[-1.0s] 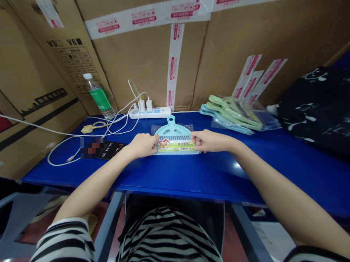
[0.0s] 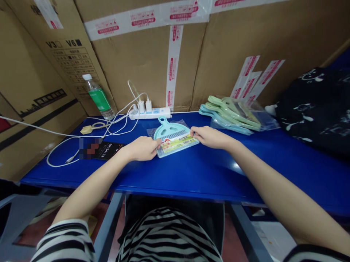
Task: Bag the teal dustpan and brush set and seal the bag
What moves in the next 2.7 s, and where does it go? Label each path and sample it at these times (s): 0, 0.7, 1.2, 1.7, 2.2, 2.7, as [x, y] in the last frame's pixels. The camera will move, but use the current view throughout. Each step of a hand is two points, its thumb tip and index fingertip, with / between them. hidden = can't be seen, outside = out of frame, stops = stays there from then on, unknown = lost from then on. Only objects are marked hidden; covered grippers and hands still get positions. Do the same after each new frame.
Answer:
bagged teal dustpan and brush set: [172, 138] [171, 137] [169, 136] [159, 132] [157, 128] [156, 127]
left hand: [154, 149]/[155, 149] [155, 151]/[157, 150] [157, 154]/[155, 152] [159, 149]/[157, 146] [159, 145]/[159, 139] [159, 142]/[157, 137]
right hand: [194, 136]/[190, 139] [191, 132]/[188, 136] [195, 127]/[191, 127] [214, 128]/[215, 109] [219, 122]/[217, 110] [217, 122]/[219, 112]

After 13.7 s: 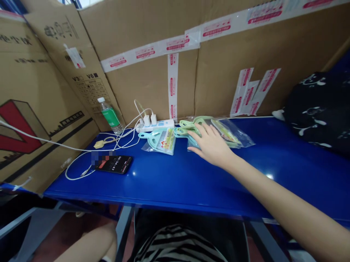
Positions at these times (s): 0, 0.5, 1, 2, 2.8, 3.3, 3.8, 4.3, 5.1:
right hand: [186, 145]/[185, 133] [186, 145]/[185, 133] [185, 145]/[183, 133] [184, 149]/[176, 146] [181, 151]/[176, 151] [183, 150]/[178, 151] [183, 151]/[178, 153] [184, 147]/[179, 149] [176, 131]/[174, 133]

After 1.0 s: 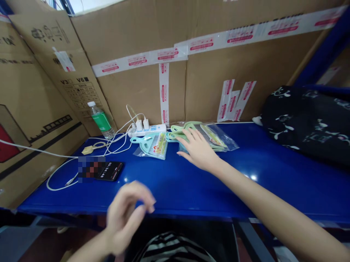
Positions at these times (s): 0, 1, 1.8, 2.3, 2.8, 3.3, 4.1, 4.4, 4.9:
left hand: [155, 192]/[155, 189] [177, 183]/[174, 187] [182, 229]/[168, 227] [184, 227]/[175, 238] [186, 235]/[172, 237] [186, 228]/[175, 236] [180, 234]/[176, 232] [186, 237]/[178, 229] [198, 241]/[187, 230]
right hand: [177, 150]/[175, 138] [176, 153]/[168, 151] [173, 156]/[168, 156] [174, 155]/[170, 156] [175, 156]/[170, 157] [176, 152]/[171, 153] [168, 136]/[166, 137] [166, 137]/[164, 137] [182, 142]/[177, 143]

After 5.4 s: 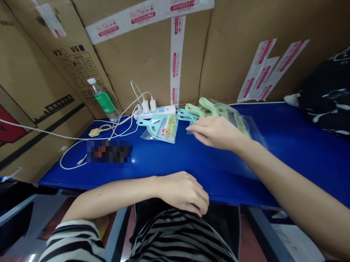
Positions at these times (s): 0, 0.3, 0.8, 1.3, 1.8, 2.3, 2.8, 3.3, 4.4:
left hand: [203, 219]/[198, 217] [207, 226]/[198, 215] [203, 218]/[196, 212] [208, 219]/[201, 215] [210, 219]/[199, 210] [207, 201]/[193, 197] [200, 196]/[193, 196] [206, 206]/[193, 199] [204, 204]/[193, 199]
right hand: [192, 132]/[186, 134] [184, 143]/[181, 146] [183, 145]/[180, 148] [182, 147]/[180, 150] [180, 150]/[180, 154] [177, 155]/[185, 158] [181, 153]/[187, 157] stops

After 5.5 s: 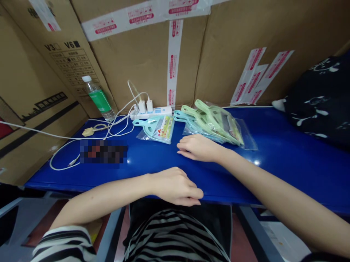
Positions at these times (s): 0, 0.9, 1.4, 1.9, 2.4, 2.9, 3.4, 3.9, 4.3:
left hand: [198, 203]/[188, 199] [196, 214]/[190, 205] [195, 213]/[191, 207] [197, 216]/[191, 208] [200, 214]/[192, 207] [195, 212]/[191, 206] [198, 217]/[190, 207] [195, 213]/[190, 207] [193, 212]/[190, 206]

